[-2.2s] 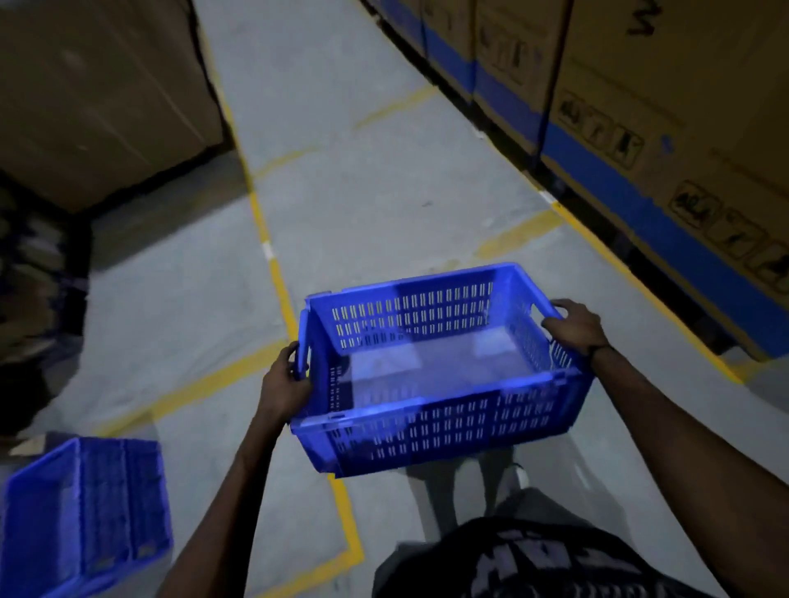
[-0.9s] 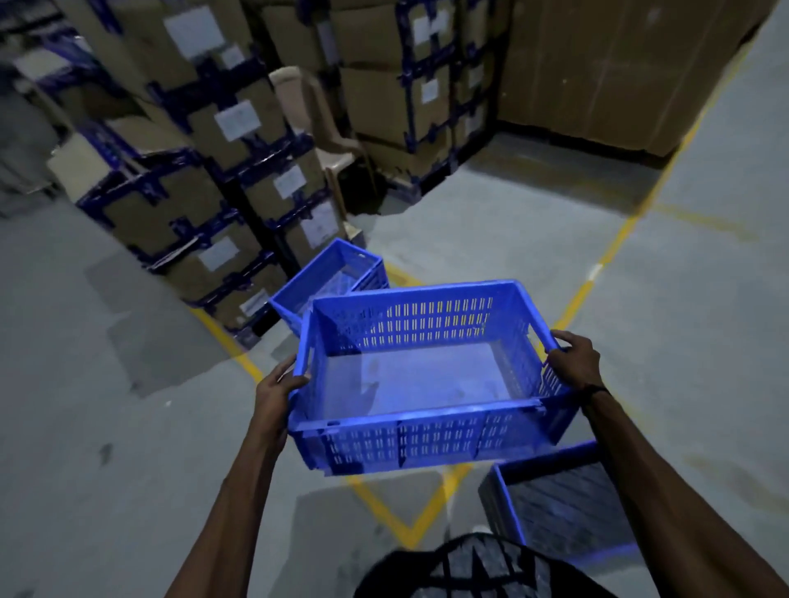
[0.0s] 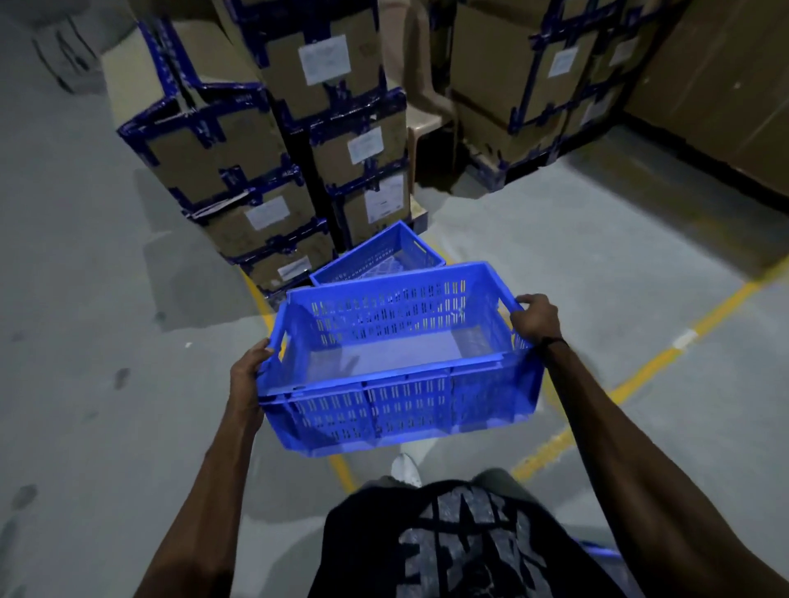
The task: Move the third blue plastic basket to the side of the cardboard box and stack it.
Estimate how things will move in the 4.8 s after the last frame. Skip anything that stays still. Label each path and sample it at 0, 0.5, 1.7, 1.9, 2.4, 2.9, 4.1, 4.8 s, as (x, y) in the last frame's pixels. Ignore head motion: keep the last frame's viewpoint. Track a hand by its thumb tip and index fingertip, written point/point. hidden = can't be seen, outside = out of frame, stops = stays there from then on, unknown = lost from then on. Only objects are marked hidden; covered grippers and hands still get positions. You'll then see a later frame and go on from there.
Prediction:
blue plastic basket with solid bottom: (397, 358) (392, 288) (417, 229) (417, 235) (418, 234) (410, 232) (388, 229) (373, 237)
left hand: (271, 351)/(272, 342) (288, 332)/(281, 316) (388, 264)/(357, 279) (392, 278)/(371, 277) (421, 266)/(368, 281) (418, 272)/(361, 284) (384, 269)/(330, 274) (369, 275)/(316, 279)
right hand: (516, 316)/(520, 304) (490, 241)/(485, 232) (474, 202)/(465, 192) (474, 209)/(465, 200) (470, 212)/(463, 204) (458, 227)/(447, 204) (436, 231)/(432, 202) (423, 243)/(418, 214)

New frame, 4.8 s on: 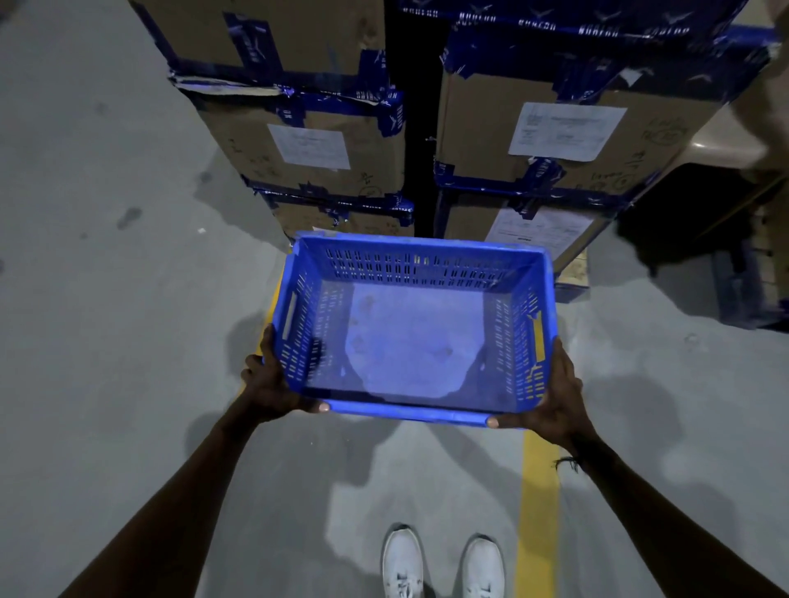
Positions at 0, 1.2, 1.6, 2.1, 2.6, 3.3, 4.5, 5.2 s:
blue plastic basket with solid bottom: (414, 330) (420, 327) (419, 334) (420, 335) (419, 341) (418, 345) (422, 312) (422, 314)
left hand: (332, 409)/(266, 325) (343, 399)/(272, 320) (341, 413)/(271, 327) (341, 411)/(271, 327) (342, 409)/(273, 328) (343, 408)/(275, 328) (348, 395)/(280, 326) (347, 402)/(279, 324)
right hand: (491, 429)/(546, 342) (493, 420)/(563, 332) (493, 431)/(567, 343) (488, 428)/(562, 340) (478, 432)/(565, 347) (477, 435)/(563, 351) (480, 411)/(567, 324) (482, 417)/(569, 332)

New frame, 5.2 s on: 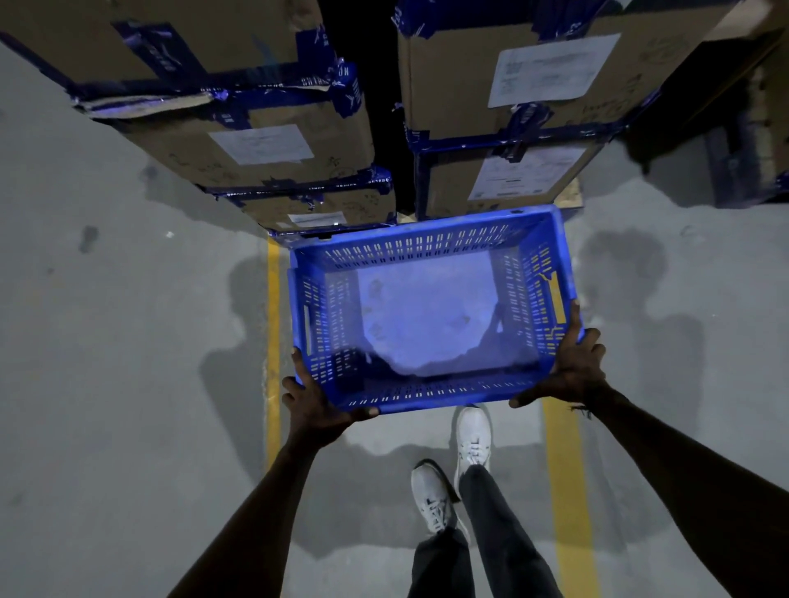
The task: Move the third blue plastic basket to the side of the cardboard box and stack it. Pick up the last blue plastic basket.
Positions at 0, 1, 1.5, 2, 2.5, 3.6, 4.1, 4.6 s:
blue plastic basket with solid bottom: (432, 311) (500, 579) stops
left hand: (382, 414)/(294, 352) (330, 456)/(309, 446) (338, 375)/(349, 365) outside outside outside outside outside
right hand: (511, 404)/(580, 298) (635, 465)/(668, 393) (611, 594)/(663, 561) outside outside outside outside outside

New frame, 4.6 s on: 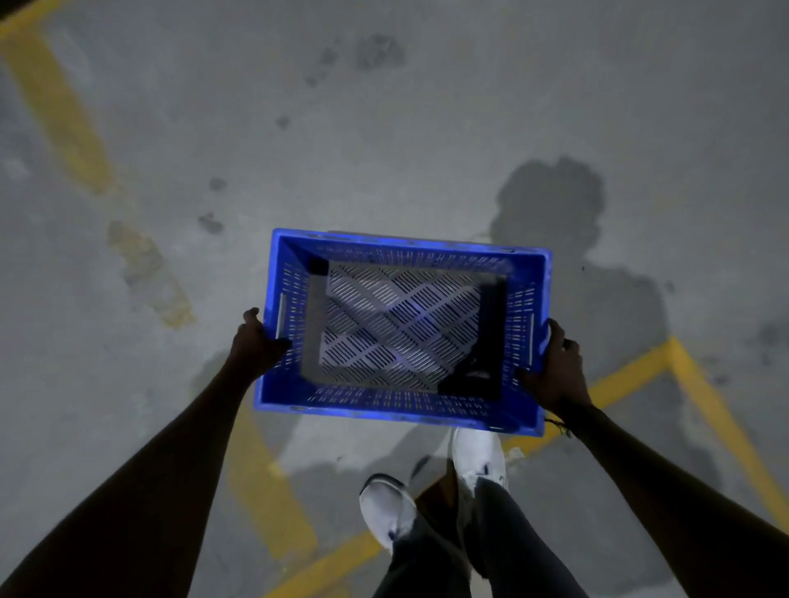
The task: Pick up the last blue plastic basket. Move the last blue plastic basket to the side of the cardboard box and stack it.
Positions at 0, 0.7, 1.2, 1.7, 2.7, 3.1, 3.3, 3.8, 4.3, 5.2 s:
blue plastic basket with lattice bottom: (404, 332) (420, 350) hidden hidden hidden hidden hidden hidden hidden hidden
left hand: (289, 344)/(256, 314) (239, 312)/(215, 249) unknown
right hand: (515, 372)/(549, 325) (605, 404)/(644, 341) unknown

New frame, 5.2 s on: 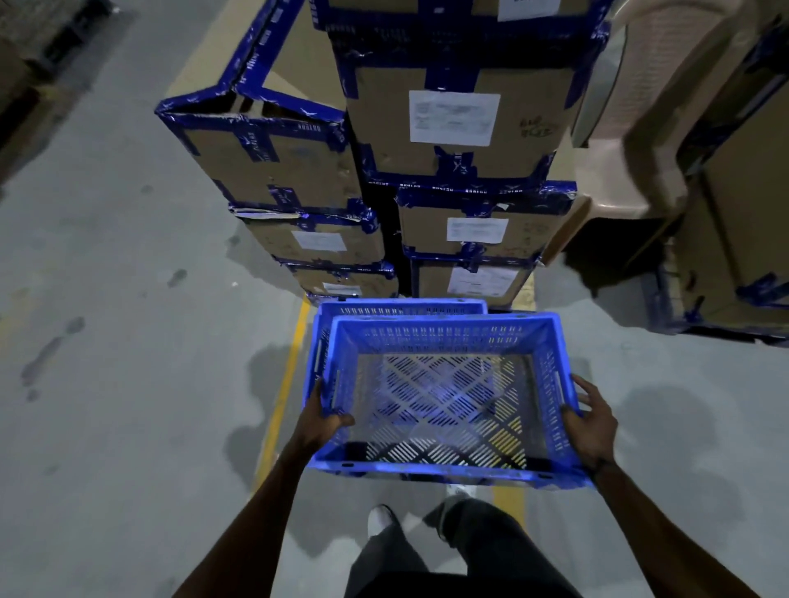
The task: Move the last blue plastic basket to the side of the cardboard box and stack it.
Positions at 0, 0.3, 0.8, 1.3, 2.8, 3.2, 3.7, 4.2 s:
blue plastic basket with lattice bottom: (448, 398) (445, 387) (441, 366) (416, 331) (393, 329) (384, 332) stops
left hand: (360, 425)/(326, 381) (365, 456)/(318, 395) (372, 440)/(307, 377) (351, 404)/(288, 347) (332, 407)/(278, 340) (322, 402)/(270, 337) stops
right hand: (566, 411)/(572, 381) (564, 394)/(566, 365) (527, 407)/(549, 343) (501, 404)/(524, 321) (463, 408)/(512, 322) (453, 412)/(502, 328) (446, 403)/(503, 327) (444, 399)/(503, 325)

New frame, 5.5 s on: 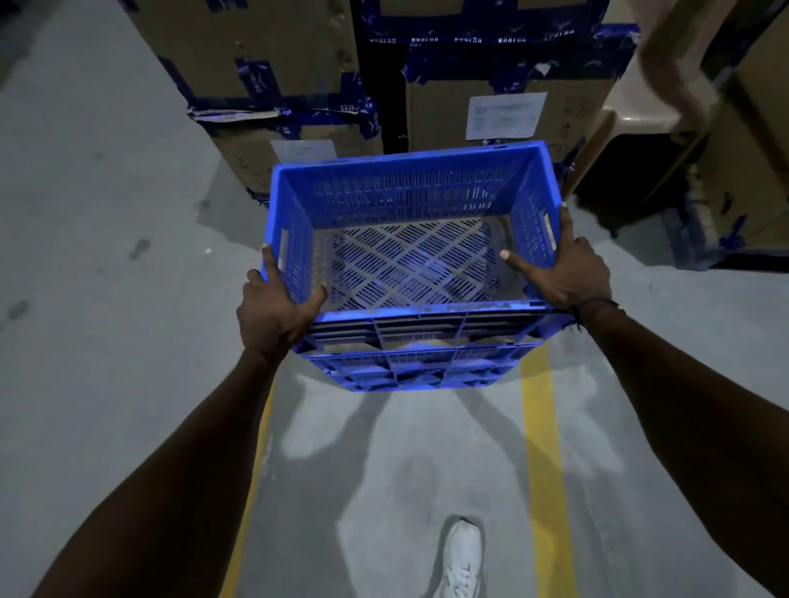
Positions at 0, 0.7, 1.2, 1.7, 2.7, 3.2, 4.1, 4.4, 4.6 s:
blue plastic basket with lattice bottom: (415, 247) (417, 236) (417, 224) (416, 223) (415, 220) (412, 223) (412, 224) stops
left hand: (325, 287)/(266, 249) (318, 285)/(266, 245) (319, 289)/(268, 243) (311, 285)/(264, 241) (311, 248)/(275, 199) (311, 247)/(274, 199) (316, 246)/(273, 196) (314, 239)/(273, 197) (317, 216)/(302, 164)
right hand: (506, 252)/(569, 202) (507, 247)/(569, 198) (510, 241)/(568, 192) (525, 231)/(563, 202) (521, 221)/(558, 183) (518, 229)/(558, 188) (511, 230)/(554, 185) (520, 247)/(566, 213) (509, 280)/(574, 265)

